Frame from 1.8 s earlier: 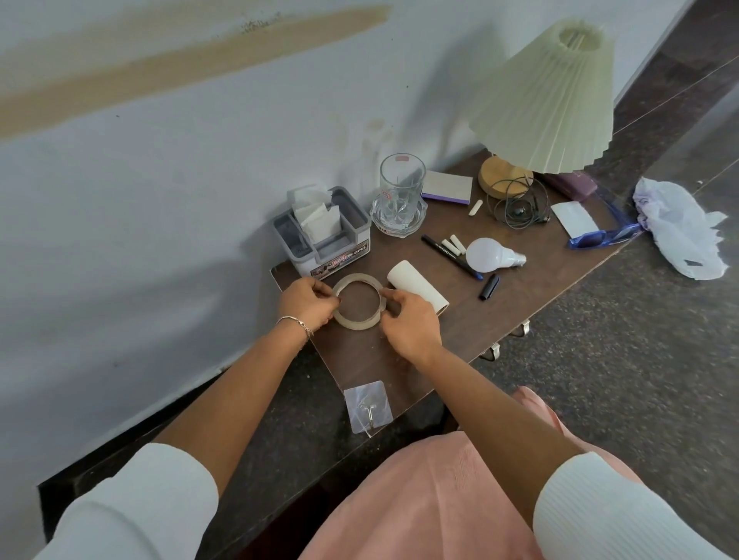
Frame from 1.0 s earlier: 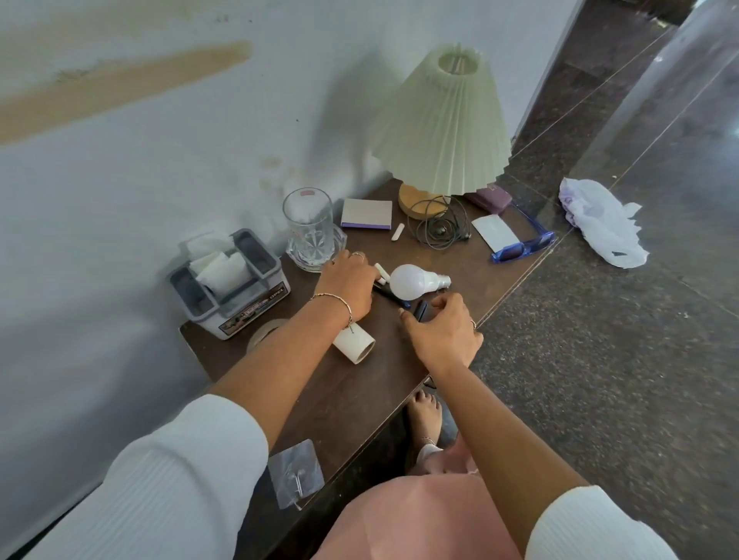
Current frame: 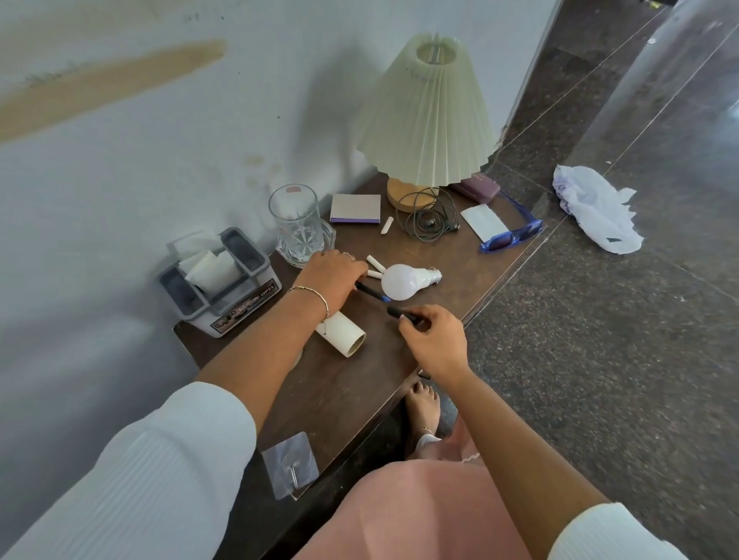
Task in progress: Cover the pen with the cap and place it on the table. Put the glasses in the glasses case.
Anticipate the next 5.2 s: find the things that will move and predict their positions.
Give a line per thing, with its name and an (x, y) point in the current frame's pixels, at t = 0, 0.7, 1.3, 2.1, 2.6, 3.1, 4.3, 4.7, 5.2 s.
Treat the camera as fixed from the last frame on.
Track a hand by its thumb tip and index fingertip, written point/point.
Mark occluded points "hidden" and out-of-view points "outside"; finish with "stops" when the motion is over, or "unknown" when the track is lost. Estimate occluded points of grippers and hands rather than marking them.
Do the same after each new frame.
black pen: (365, 289) (357, 270) (386, 266) (376, 260) (362, 296) (370, 302) (343, 291) stops
blue pen cap: (403, 314) (412, 284) (427, 253) (402, 250) (379, 305) (385, 312) hidden hidden hidden
maroon glasses case: (477, 187) (477, 187) (477, 187) (477, 187) (477, 187) (477, 187) (477, 187) (479, 182) (489, 175)
left hand: (356, 280)/(361, 272) (343, 276)/(355, 266) (370, 268)/(379, 269) (367, 265)/(364, 262) (350, 288)/(360, 285) (348, 286)/(360, 283) (472, 229)/(473, 202) (469, 206)/(461, 188) (471, 208)/(465, 183)
right hand: (401, 318)/(397, 311) (411, 287)/(404, 283) (427, 248)/(436, 245) (396, 244)/(412, 240) (385, 306)/(390, 301) (385, 312)/(390, 306) (494, 196)/(524, 180) (463, 187)/(483, 184) (476, 179)/(488, 174)

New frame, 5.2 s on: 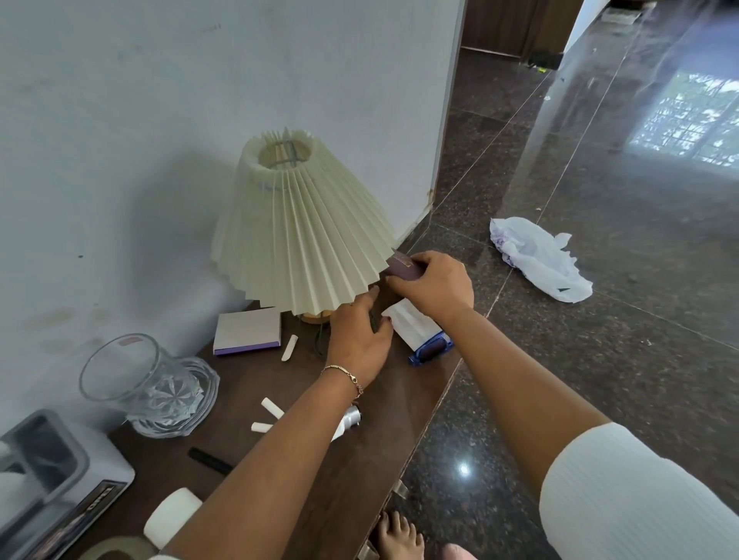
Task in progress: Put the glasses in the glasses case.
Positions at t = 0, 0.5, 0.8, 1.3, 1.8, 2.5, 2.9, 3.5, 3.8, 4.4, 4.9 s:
maroon glasses case: (404, 267) (462, 294) (448, 349) (394, 364) (391, 377) (385, 409) (391, 432) (367, 448) (358, 449) (359, 457) (359, 457)
blue sunglasses: (432, 348) (432, 348) (432, 348) (432, 348) (432, 348) (432, 348) (432, 348) (432, 348) (432, 348) (458, 336) (460, 351)
left hand: (387, 314)/(376, 281) (428, 290)/(452, 299) (424, 337)/(455, 338) (424, 359)/(384, 335) (393, 357)/(375, 369) (380, 373)/(366, 390) (346, 367)/(354, 387) (341, 393)/(328, 373) (332, 390)/(321, 365) (439, 353)/(423, 329) (427, 338)/(432, 333)
right hand: (388, 276)/(404, 264) (455, 323)/(484, 300) (455, 346)/(464, 343) (400, 400)/(410, 376) (391, 403)/(396, 361) (385, 410)/(383, 374) (431, 421)/(430, 386) (393, 448)/(407, 408) (392, 444)/(400, 412) (466, 359)/(487, 330) (443, 374)/(503, 319)

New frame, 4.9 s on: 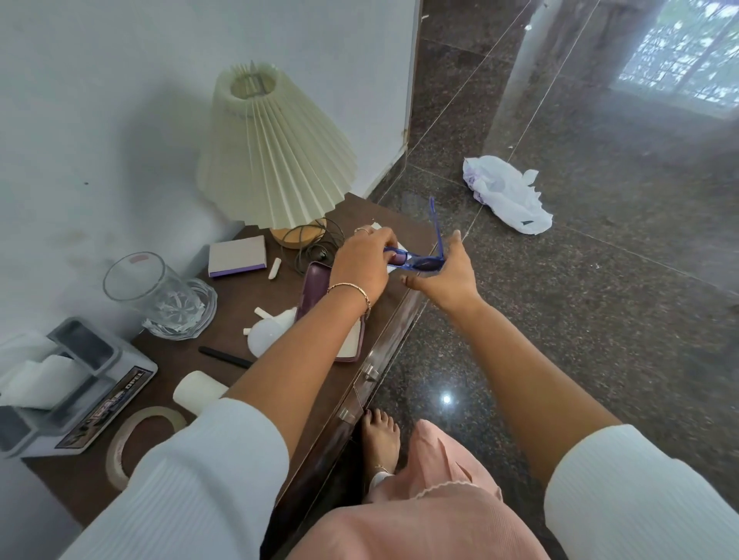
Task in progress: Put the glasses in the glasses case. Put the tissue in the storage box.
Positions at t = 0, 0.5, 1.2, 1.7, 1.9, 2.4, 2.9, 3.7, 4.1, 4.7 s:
maroon glasses case: (323, 303) (323, 303) (323, 303) (333, 315) (335, 316) (337, 317) (344, 311) stops
blue sunglasses: (416, 261) (391, 263) (339, 308) (350, 314) (350, 315) (348, 314) hidden hidden hidden hidden
left hand: (387, 250)/(392, 246) (372, 250)/(378, 243) (340, 301)/(333, 307) (346, 300)/(335, 296) (336, 298)/(333, 287) (325, 287)/(323, 272) (340, 311)/(341, 293) (349, 290)/(342, 278) (346, 260)/(350, 248) (353, 245)/(355, 237)
right hand: (402, 279)/(453, 235) (395, 278)/(401, 265) (355, 326)/(362, 317) (360, 342)/(361, 312) (359, 334)/(366, 309) (367, 327)/(365, 312) (353, 323)/(361, 314) (387, 296)/(387, 296) (400, 250)/(410, 247) (403, 249)/(408, 251)

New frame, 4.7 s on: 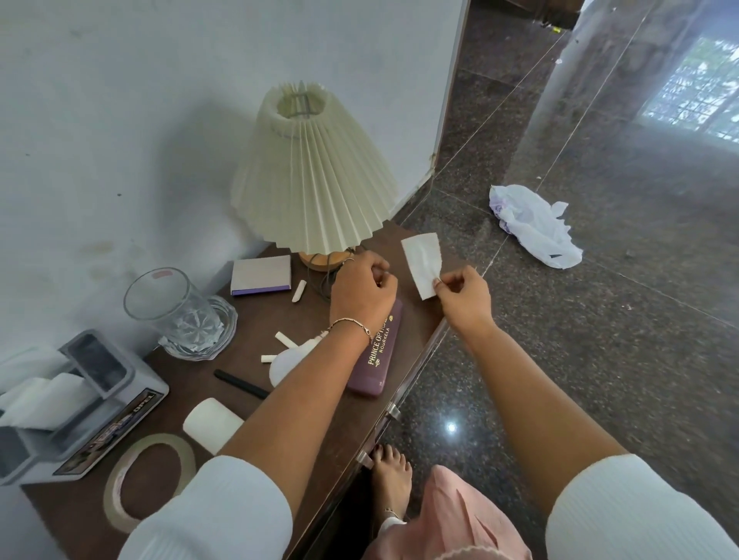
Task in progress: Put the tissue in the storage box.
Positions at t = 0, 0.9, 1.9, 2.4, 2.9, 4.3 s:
folded white tissue: (423, 264) (136, 352) (57, 392) (66, 405) stops
left hand: (386, 274)/(388, 266) (114, 346)/(110, 350) (17, 406)/(29, 390) (32, 405)/(38, 396) (173, 339)/(169, 331) (243, 463)/(203, 450)
right hand: (436, 281)/(442, 283) (174, 367)/(178, 353) (74, 396)/(63, 374) (87, 389)/(78, 386) (188, 350)/(184, 340) (304, 422)/(279, 410)

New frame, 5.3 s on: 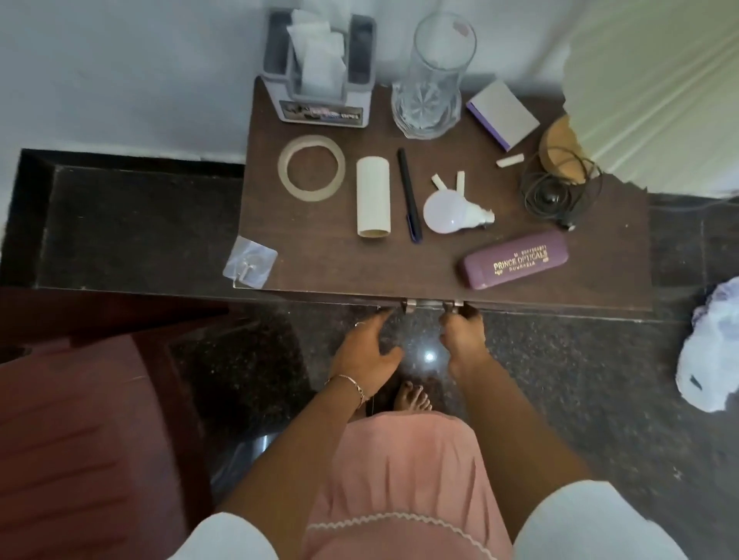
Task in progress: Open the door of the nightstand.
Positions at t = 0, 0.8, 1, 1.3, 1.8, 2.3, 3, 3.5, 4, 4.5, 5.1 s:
dark wooden cabinet door: (548, 312) (541, 342) (548, 354) (565, 370) (580, 371) (593, 370) (583, 391) stops
dark wooden cabinet door: (323, 300) (323, 300) (323, 300) (323, 300) (323, 300) (323, 300) (334, 297) (339, 307) (324, 330) (304, 347) (269, 349)
left hand: (400, 347)/(391, 311) (472, 396)/(481, 362) (503, 429)/(511, 406) (565, 484)/(577, 475) (634, 497)/(641, 451) (592, 475)/(588, 418) (401, 351)/(384, 305) (394, 346)/(369, 324) (362, 393)/(358, 374) (326, 412)/(327, 405) (260, 428)/(262, 400)
right hand: (445, 322)/(451, 304) (469, 393)/(472, 371) (493, 413)/(492, 400) (554, 464)/(553, 454) (655, 496)/(651, 477) (635, 474)/(679, 443) (427, 330)/(444, 313) (418, 345)/(421, 321) (399, 390)/(399, 384) (357, 429)/(357, 413) (265, 470)/(270, 390)

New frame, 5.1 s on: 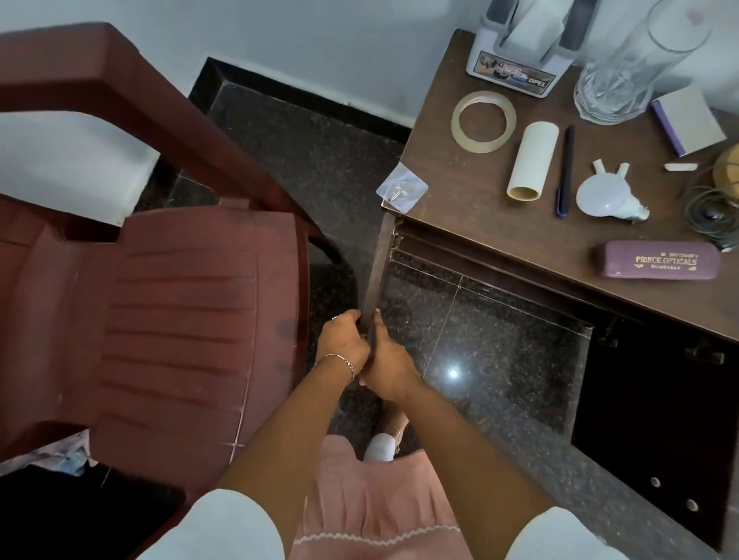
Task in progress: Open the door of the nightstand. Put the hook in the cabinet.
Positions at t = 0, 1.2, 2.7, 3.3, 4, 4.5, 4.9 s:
clear adhesive hook: (401, 188) (407, 187) (456, 266) (435, 236) (422, 232) (422, 232) hidden
dark wooden cabinet door: (376, 277) (360, 313) stops
left hand: (363, 333)/(366, 314) (401, 206)/(378, 176) (442, 260)/(437, 254) (435, 239)/(430, 222) (435, 234)/(424, 209) (460, 264)/(457, 259) (473, 219)/(471, 197)
right hand: (357, 368)/(377, 307) (429, 229)/(421, 185) (454, 261)/(460, 253) (454, 211)/(451, 207) (448, 213)/(444, 201) (448, 284)/(432, 285) (485, 242)/(489, 232)

